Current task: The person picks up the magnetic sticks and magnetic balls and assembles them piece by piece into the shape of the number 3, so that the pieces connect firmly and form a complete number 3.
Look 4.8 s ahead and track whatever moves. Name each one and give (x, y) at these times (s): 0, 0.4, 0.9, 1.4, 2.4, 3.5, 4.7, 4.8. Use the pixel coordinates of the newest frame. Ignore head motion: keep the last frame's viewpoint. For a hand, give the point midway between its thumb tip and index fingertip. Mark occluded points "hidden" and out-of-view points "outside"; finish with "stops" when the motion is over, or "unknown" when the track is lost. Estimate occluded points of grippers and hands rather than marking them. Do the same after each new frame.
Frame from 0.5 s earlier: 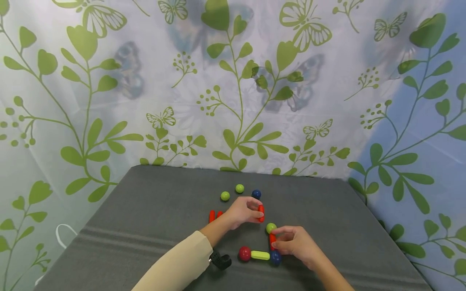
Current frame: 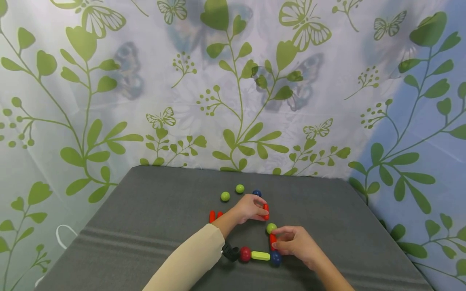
left hand: (271, 210) (274, 213) (277, 216) (276, 216) (271, 217) (235, 202) (229, 197) (230, 198)
right hand: (275, 242) (275, 241) (275, 242) (275, 242) (276, 231) (273, 229) stops

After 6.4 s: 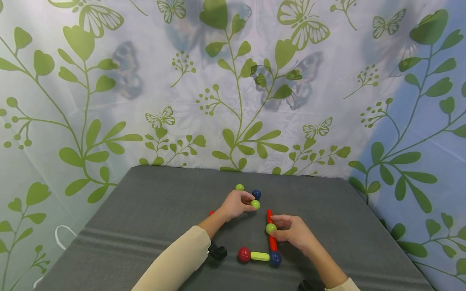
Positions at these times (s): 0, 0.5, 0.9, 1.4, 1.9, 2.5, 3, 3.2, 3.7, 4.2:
green magnetic ball: (255, 205) (261, 206) (263, 205) (266, 206) stops
left hand: (259, 206) (266, 207) (267, 206) (270, 207) (270, 208) (256, 203) (237, 204) (230, 204) (215, 208) (214, 220)

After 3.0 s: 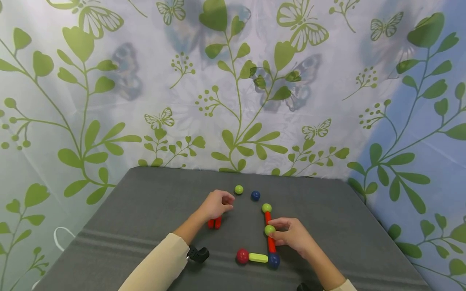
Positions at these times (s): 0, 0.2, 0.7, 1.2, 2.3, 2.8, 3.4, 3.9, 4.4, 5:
red magnetic stick: (210, 223) (210, 223) (210, 223) (213, 219) (212, 215) (210, 214) (216, 207) (223, 206) (235, 206) (246, 206)
left hand: (236, 205) (230, 205) (215, 209) (214, 221) (215, 218) (213, 216) (219, 209) (228, 208) (240, 209) (252, 209)

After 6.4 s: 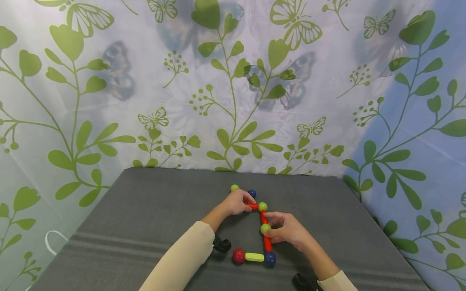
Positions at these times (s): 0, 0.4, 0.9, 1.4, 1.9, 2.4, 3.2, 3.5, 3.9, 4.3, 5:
green magnetic ball: (234, 188) (234, 188) (234, 188) (234, 188) (235, 188) (236, 192) (236, 199) (235, 203) (236, 208) stops
left hand: (257, 209) (257, 209) (251, 205) (242, 188) (241, 190) (241, 193) (241, 201) (240, 205) (240, 211) (242, 214) (244, 212)

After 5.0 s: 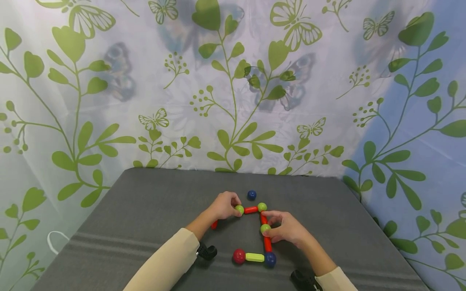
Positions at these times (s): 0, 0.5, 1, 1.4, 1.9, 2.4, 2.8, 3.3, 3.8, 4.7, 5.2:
red magnetic stick: (214, 225) (214, 225) (214, 225) (214, 225) (214, 225) (214, 225) (214, 225) (214, 225) (216, 217) (222, 221) (232, 224)
left hand: (244, 212) (244, 213) (244, 213) (244, 211) (244, 208) (243, 208) (231, 207) (219, 214) (219, 221) (227, 224) (237, 227)
right hand: (265, 225) (264, 216) (264, 214) (265, 215) (266, 223) stops

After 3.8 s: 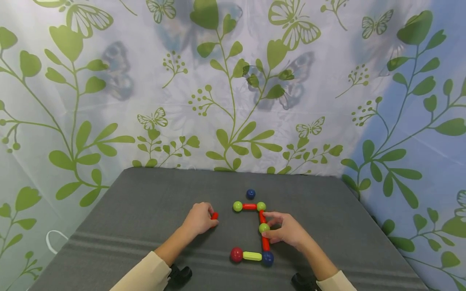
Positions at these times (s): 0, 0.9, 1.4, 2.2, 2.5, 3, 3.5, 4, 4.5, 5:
red magnetic stick: (214, 217) (221, 220) (231, 223) (247, 227) (249, 229) stops
left hand: (218, 221) (226, 224) (236, 226) (252, 231) (254, 232) (255, 232) (255, 232) (255, 233) (255, 224) (255, 195)

